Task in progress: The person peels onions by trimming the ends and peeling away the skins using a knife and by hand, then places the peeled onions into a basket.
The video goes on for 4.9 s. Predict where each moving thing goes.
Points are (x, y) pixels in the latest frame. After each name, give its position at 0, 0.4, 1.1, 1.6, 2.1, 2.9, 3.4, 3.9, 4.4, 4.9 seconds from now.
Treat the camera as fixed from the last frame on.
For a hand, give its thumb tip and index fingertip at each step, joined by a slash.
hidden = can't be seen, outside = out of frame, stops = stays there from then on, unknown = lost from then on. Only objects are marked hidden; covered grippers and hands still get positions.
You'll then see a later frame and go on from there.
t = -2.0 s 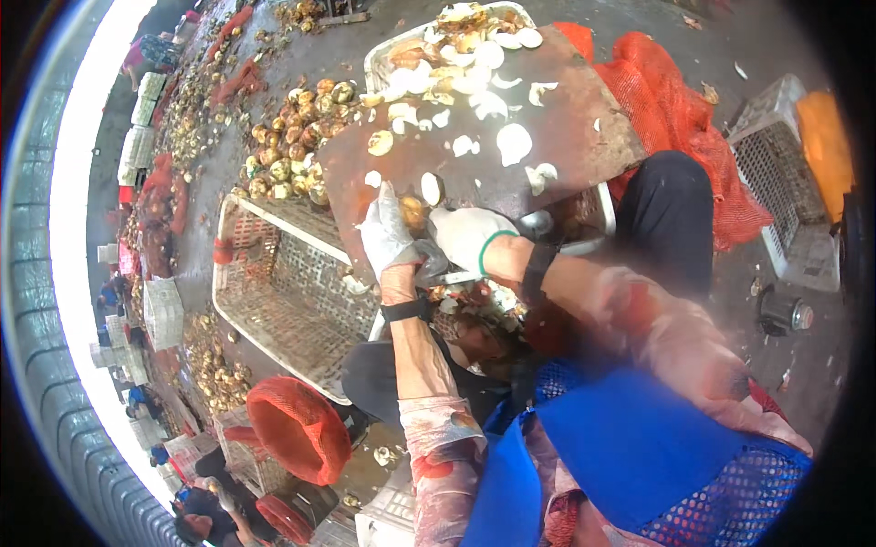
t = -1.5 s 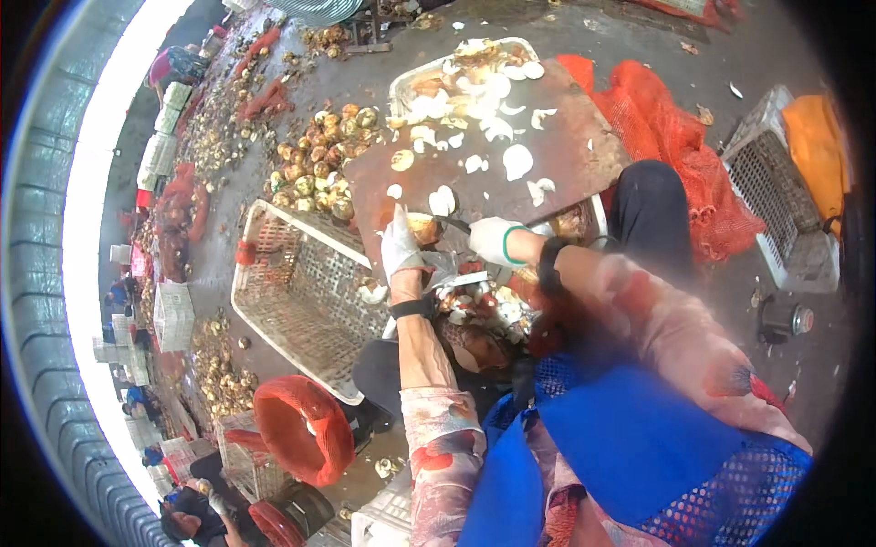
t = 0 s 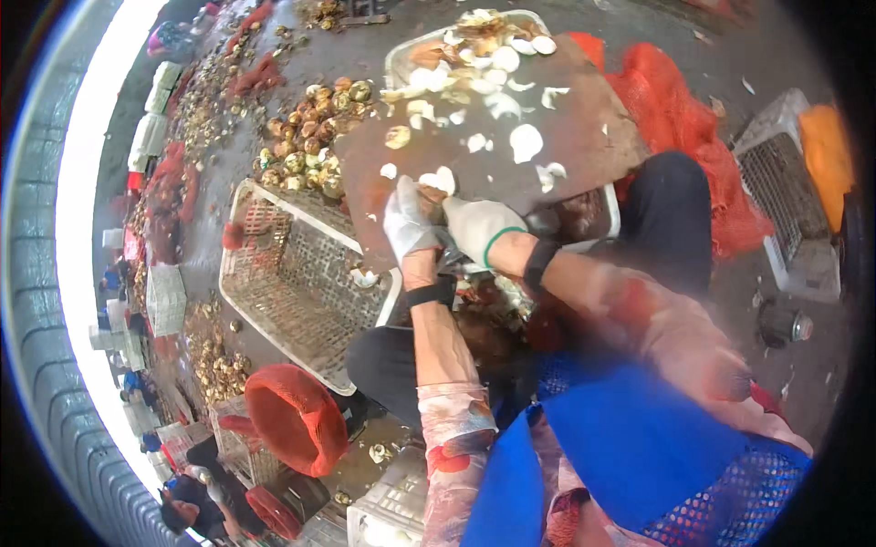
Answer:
onion: (428, 202) (448, 193) (445, 193) (428, 224) (449, 197) (457, 181) (473, 158) (471, 183) (446, 210) (448, 215)
small knife: (435, 198) (455, 185) (457, 176) (463, 171) hidden hidden hidden (484, 158) (473, 205) (470, 210)
left hand: (405, 177)/(424, 181) (429, 174)/(433, 182) (421, 171)/(412, 172) (409, 217)/(406, 202) (438, 198)/(439, 184) (449, 182)/(444, 171) (477, 142)/(443, 131) (467, 169)/(431, 150) (451, 207)/(425, 179) (460, 214)/(431, 192)
right hand: (457, 215)/(461, 212) (469, 200)/(471, 191) (461, 188)/(462, 195) (470, 181)/(470, 185) (448, 217)/(457, 178) (461, 159)/(459, 154) (489, 149)/(492, 143) (480, 154)/(485, 146) (473, 150)/(482, 148) (471, 191)/(482, 173)

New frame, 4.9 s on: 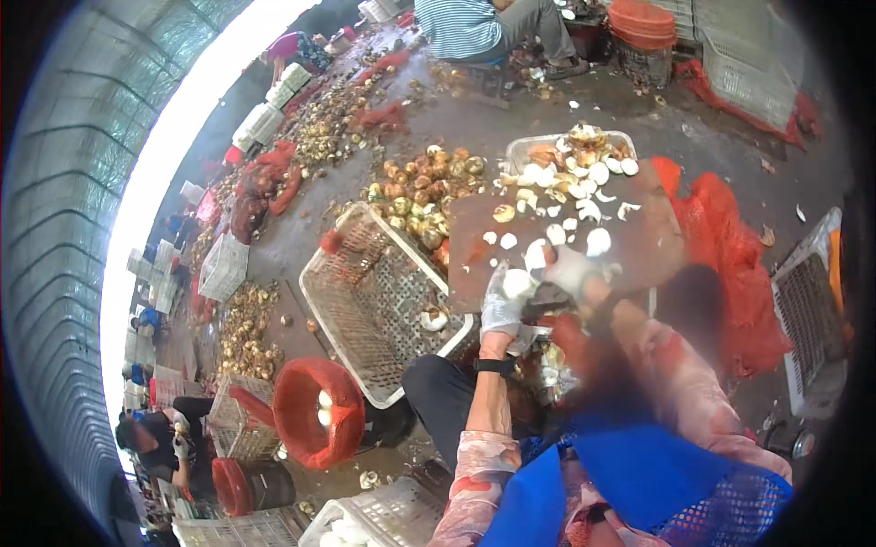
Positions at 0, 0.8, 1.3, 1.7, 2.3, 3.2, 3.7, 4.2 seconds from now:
onion: (517, 283) (512, 284) (509, 279) (408, 249) hidden hidden hidden hidden
small knife: (537, 283) (531, 289) (530, 291) hidden hidden (508, 276) (523, 216) (504, 186)
white onion trimmings: (586, 235) (586, 235) (586, 235) (586, 235) (586, 235) (586, 235) (584, 204) (584, 192)
left hand: (527, 285)/(509, 261) (528, 281)/(520, 269) (520, 269)/(506, 251) (378, 245)/(403, 229) (283, 376)/(282, 373) (341, 390)/(337, 400) (338, 394)/(332, 390) (342, 392)/(342, 400)
right hand: (542, 267)/(552, 256) (531, 264)/(543, 250) (540, 266)/(550, 252) (533, 268)/(552, 246) (546, 259)/(558, 235) (511, 278)/(514, 255) (523, 231)/(526, 229) (519, 189)/(526, 187)

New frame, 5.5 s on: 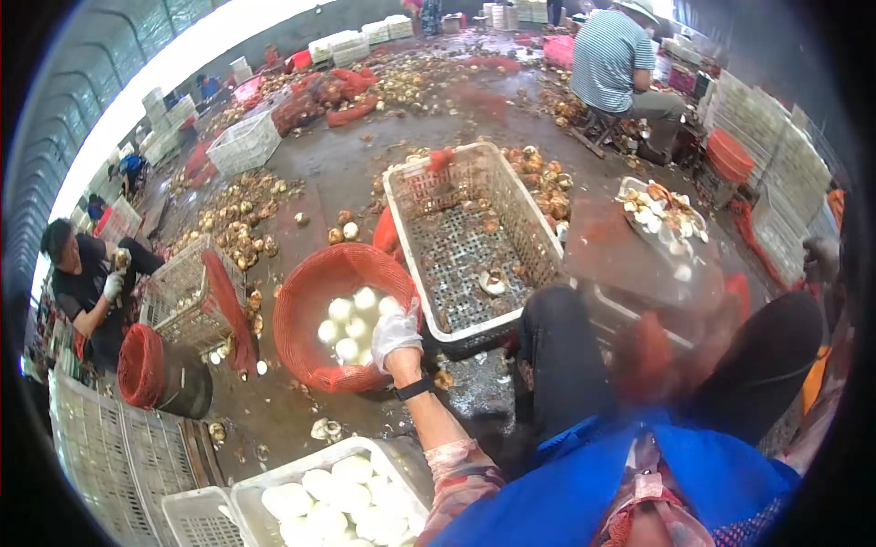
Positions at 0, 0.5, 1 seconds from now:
left hand: (411, 312)/(401, 321) (409, 296)/(396, 305) (411, 310)/(387, 311)
right hand: (394, 329)/(399, 324) (751, 241)/(746, 233) (674, 270)/(672, 266)

